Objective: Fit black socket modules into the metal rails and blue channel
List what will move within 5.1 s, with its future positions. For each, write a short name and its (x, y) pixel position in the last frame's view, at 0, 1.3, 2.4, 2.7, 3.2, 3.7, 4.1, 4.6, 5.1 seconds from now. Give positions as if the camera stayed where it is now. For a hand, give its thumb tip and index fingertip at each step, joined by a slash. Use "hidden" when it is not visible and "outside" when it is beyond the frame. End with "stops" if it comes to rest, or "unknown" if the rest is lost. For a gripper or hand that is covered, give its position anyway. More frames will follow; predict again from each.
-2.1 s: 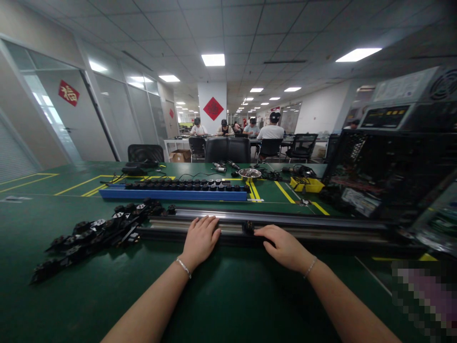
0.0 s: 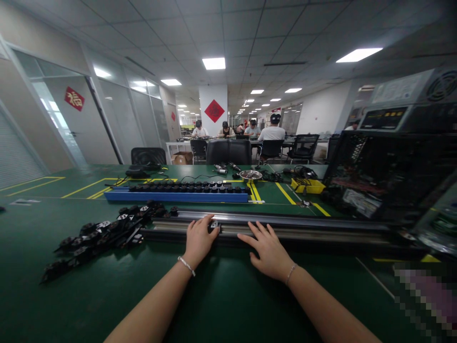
black socket module: (214, 226) (164, 222) (141, 219) (124, 222) (125, 219) hidden hidden hidden hidden
left hand: (216, 228)/(214, 216) (168, 223)/(165, 216) (146, 221)/(141, 215) (131, 224)/(126, 219) (129, 221)/(123, 214) (225, 234)/(224, 223) (230, 234)/(228, 222) stops

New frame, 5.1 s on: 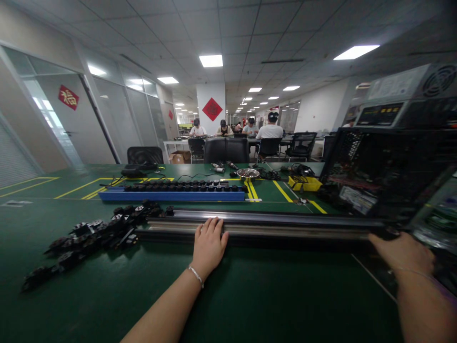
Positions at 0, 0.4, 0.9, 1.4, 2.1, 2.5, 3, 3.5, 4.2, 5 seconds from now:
black socket module: hidden (383, 233) (374, 231) (362, 232) (346, 232) (334, 232) (322, 230) (309, 231) (292, 230) (262, 228)

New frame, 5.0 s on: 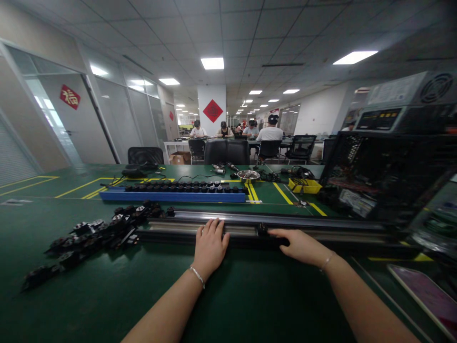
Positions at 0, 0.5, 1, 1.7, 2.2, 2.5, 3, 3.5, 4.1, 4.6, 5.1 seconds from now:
black socket module: (262, 230) (257, 229) (248, 229) (238, 229) (232, 228) (230, 228) (226, 227) (221, 227) (211, 226) (194, 226) (179, 225)
left hand: (227, 234)/(225, 222) (227, 234)/(225, 222) (227, 234)/(225, 222) (229, 234)/(222, 220) (229, 231)/(222, 220) (229, 230)/(221, 219) (228, 229)/(221, 217) (223, 229)/(217, 219) (212, 228)/(206, 221) (195, 228)/(189, 221) (182, 227)/(176, 222)
right hand: (284, 247)/(267, 231) (280, 247)/(263, 230) (274, 250)/(254, 231) (263, 250)/(245, 232) (255, 250)/(238, 232) (252, 250)/(236, 232) (249, 249)/(233, 231) (248, 251)/(233, 231) stops

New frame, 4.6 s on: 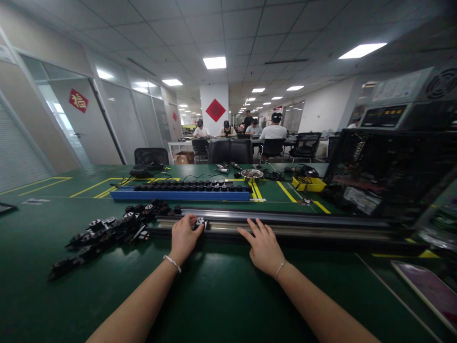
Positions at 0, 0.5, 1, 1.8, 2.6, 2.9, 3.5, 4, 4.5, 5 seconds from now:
black socket module: (200, 223) (186, 223) (176, 222) (149, 221) (137, 222) (139, 217) hidden hidden hidden hidden
blue channel with sockets: (181, 192) (181, 192) (181, 192) (181, 192) (181, 192) (180, 194) (181, 191) (177, 191) (183, 199) (168, 229)
left hand: (201, 225)/(196, 219) (188, 224)/(183, 219) (178, 223)/(173, 219) (155, 220)/(149, 218) (142, 223)/(140, 219) (145, 214)/(145, 213) (151, 209)/(153, 205) (180, 195)/(183, 197) (169, 193)/(177, 193) (153, 221)/(166, 219)

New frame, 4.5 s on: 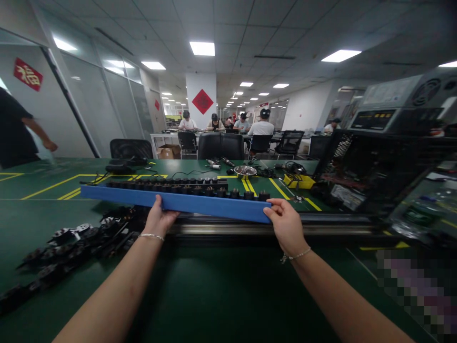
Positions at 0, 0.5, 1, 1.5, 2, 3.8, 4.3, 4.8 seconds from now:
blue channel with sockets: (175, 200) (161, 239) (198, 311) (218, 283) (225, 262) (238, 245) (240, 246) (246, 238)
long dark metal rail: hidden hidden hidden hidden hidden (259, 222) (246, 212) (246, 212)
black socket module: hidden (34, 225) (44, 334) (108, 280) (133, 253) (168, 229) (168, 229) (174, 226)
left hand: (157, 194)/(166, 193) (142, 231)/(157, 226) (186, 309)/(185, 307) (204, 278)/(205, 283) (211, 256)/(216, 264) (234, 253)/(235, 242) (235, 249)/(235, 243) (243, 240)/(242, 237)
right hand: (262, 207)/(267, 203) (324, 241)/(327, 233) (360, 267)/(357, 257) (367, 268)/(363, 260) (358, 259)/(356, 253) (366, 218)/(372, 223) (343, 210)/(339, 208) unknown

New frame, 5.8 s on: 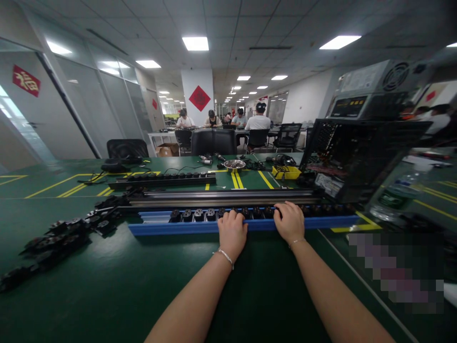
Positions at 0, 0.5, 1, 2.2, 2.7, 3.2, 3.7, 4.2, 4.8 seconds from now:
black socket module: (176, 216) (176, 216) (175, 216) (153, 216) (145, 217) (144, 217) (136, 220) (126, 221) (106, 225)
left hand: (246, 225)/(244, 221) (178, 219)/(176, 206) (177, 219)/(180, 210) (154, 218)/(157, 210) (145, 218)/(146, 211) (144, 218)/(146, 211) (137, 219)/(139, 212) (131, 218)/(118, 213) (113, 223)/(110, 222)

